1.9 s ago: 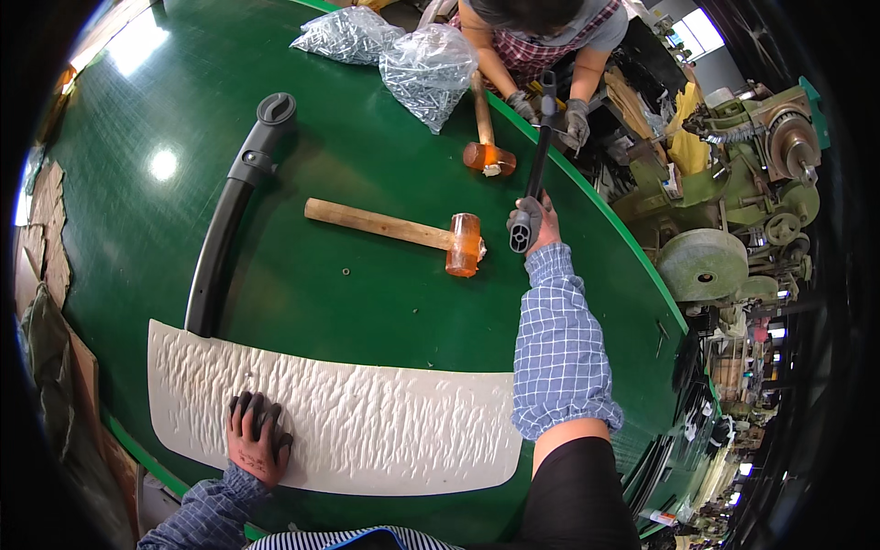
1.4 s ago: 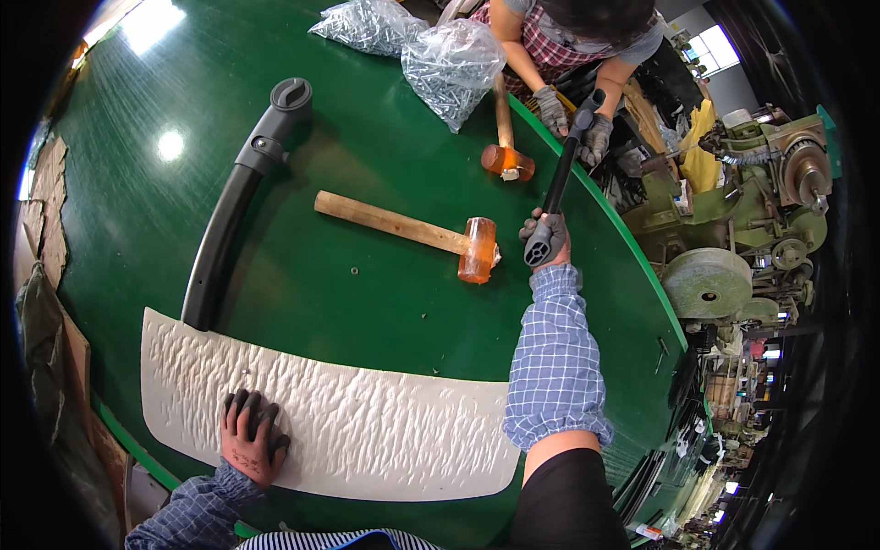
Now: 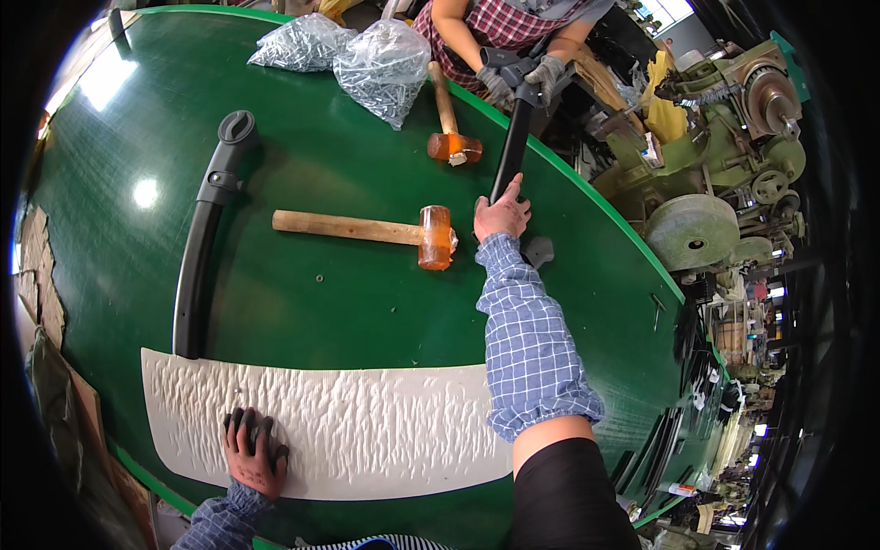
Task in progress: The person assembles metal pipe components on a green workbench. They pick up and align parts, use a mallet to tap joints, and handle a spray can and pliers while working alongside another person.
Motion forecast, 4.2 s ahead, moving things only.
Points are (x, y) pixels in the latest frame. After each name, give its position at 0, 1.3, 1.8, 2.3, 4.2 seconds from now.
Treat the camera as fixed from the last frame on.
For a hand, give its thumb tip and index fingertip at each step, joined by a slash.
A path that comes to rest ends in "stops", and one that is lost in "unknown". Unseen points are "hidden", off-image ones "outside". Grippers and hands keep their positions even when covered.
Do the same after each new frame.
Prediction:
black tube with grey plastic joints: (514, 144) (522, 139) (527, 136) (531, 137) (756, 219)
right hand: (484, 200)/(523, 173) (481, 194)/(521, 171) (481, 193)/(522, 168) (485, 199)/(522, 172) (463, 384)/(468, 369)

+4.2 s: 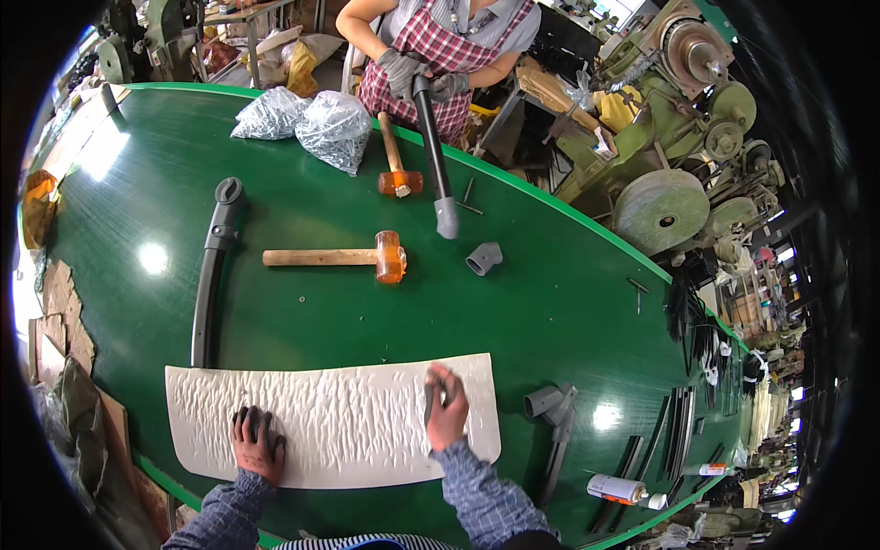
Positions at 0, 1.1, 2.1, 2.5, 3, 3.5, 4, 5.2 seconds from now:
black tube with grey plastic joints: (432, 144) (432, 144) (432, 144) (432, 144) (432, 144) (432, 144) (452, 200) outside
left hand: (278, 444)/(266, 415) (330, 385)/(317, 353) (444, 130)/(442, 160) (473, 153)/(457, 182) (442, 154)/(435, 186) (388, 261)/(396, 278) (352, 404)/(365, 398) outside
right hand: (430, 376)/(434, 363) (404, 464)/(411, 443) (403, 471)/(407, 456) (403, 470)/(406, 456) (407, 467)/(409, 455) (544, 306)/(581, 265) (487, 274)/(504, 247) outside

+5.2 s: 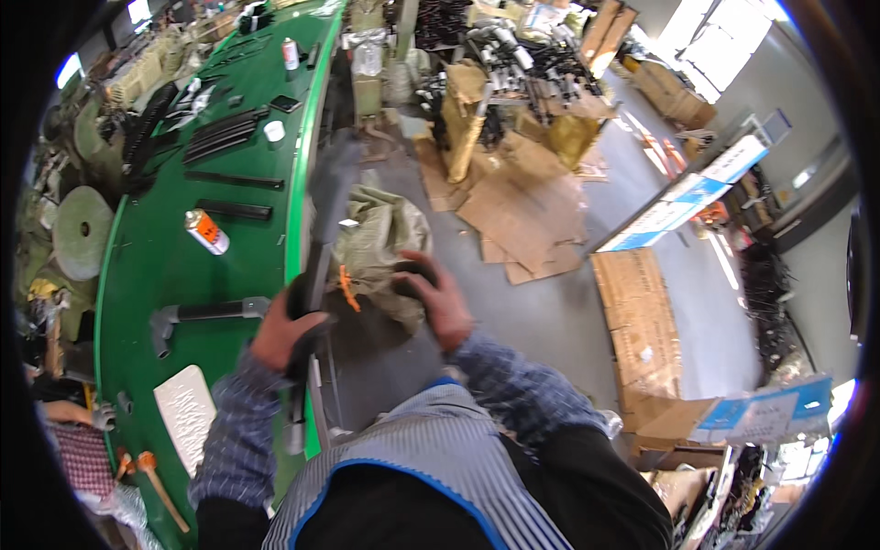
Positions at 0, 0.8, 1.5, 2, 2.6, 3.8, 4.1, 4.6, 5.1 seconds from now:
black tube with grey plastic joints: (314, 289) (611, 171) (644, 90) (677, 93) (700, 118) (732, 140) (740, 148) (744, 161) (748, 162)
left hand: (319, 321)/(313, 287) (585, 199)/(578, 190) (634, 107)/(630, 108) (674, 106)/(667, 106) (696, 124)/(692, 127) (729, 142)/(728, 144) (737, 149)/(735, 150) (741, 162)/(739, 163) (745, 163)/(743, 163)
right hand: (401, 277)/(396, 258) (610, 194)/(608, 188) (642, 109)/(637, 108) (676, 109)/(672, 107) (707, 142)/(703, 143) (734, 196)/(732, 195) (747, 204)/(746, 205) (754, 185)/(754, 186) (749, 182)/(748, 182)

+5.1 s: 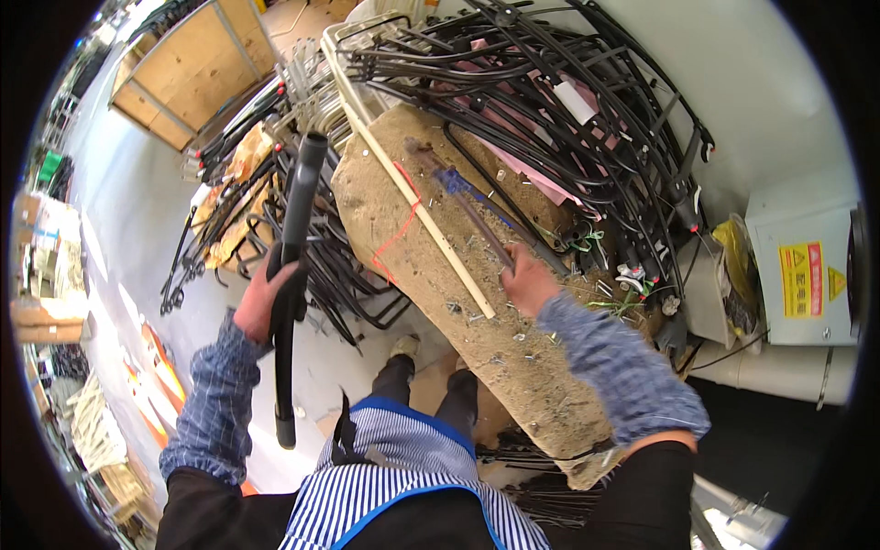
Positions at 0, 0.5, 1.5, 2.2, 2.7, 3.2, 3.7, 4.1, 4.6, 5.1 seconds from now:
black tube with grey plastic joints: (286, 275) (463, 278) (519, 307) (524, 307) (520, 309) (522, 308) (564, 321) (564, 321) (547, 321) (585, 331)
bolt cutters with blue arms: (451, 181) (580, 295) (620, 306) (636, 302) (653, 285) (640, 280) (682, 324) (627, 328) (333, 260) (313, 300)
left hand: (301, 262)/(303, 251) (457, 236)/(458, 241) (516, 297)/(504, 265) (520, 304)/(507, 273) (501, 312)/(518, 278) (522, 297)/(504, 280) (543, 345)/(533, 345) (598, 370)/(592, 376) (336, 392)/(337, 369) (288, 397)/(288, 379)
right hand: (510, 271)/(514, 253) (658, 348)/(651, 340) (697, 371)/(678, 362) (708, 370)/(701, 370) (719, 350)/(719, 351) (717, 321)/(702, 322) (745, 402)/(730, 396) (685, 434)/(668, 422) (556, 369)/(565, 355) (587, 392)/(603, 372)

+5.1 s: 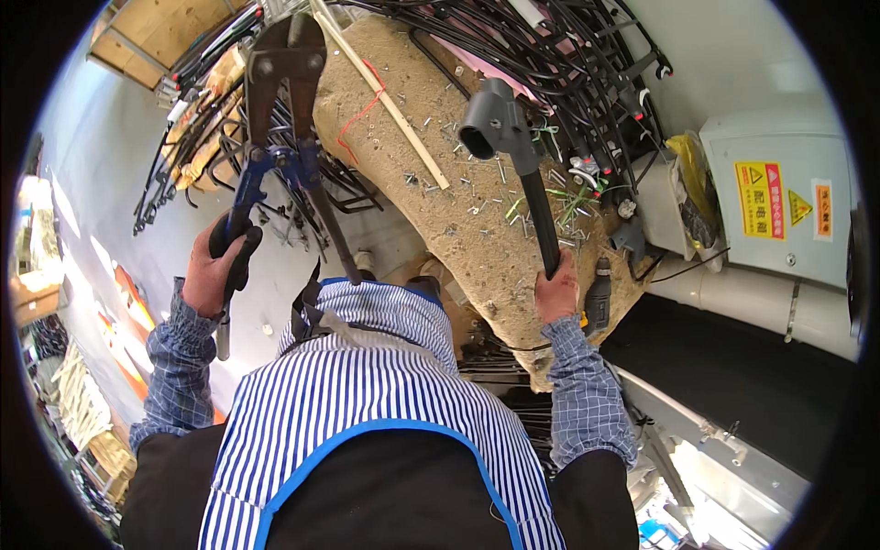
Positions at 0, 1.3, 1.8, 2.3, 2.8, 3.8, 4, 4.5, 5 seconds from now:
black tube with grey plastic joints: (533, 195) (510, 251) (536, 254) (609, 249) (583, 251) (525, 302) (525, 304) (530, 317) (567, 300)
bolt cutters with blue arms: (279, 162) (399, 279) (434, 356) (488, 333) (490, 334) (483, 319) (482, 321) (495, 315) (529, 296)
left hand: (248, 236)/(250, 223) (367, 338)/(368, 346) (383, 404)/(384, 392) (418, 385)/(435, 369) (425, 385)/(442, 369) (418, 377)/(439, 356) (419, 380)/(437, 363) (442, 363)/(425, 377) (448, 372)/(442, 364)
right hand: (542, 268)/(557, 249) (521, 351)/(514, 323) (566, 331)/(575, 312) (630, 332)/(650, 310) (612, 334)/(633, 306) (543, 395)/(565, 344) (544, 410)/(568, 341) (556, 405)/(530, 379) (570, 411)/(556, 418)

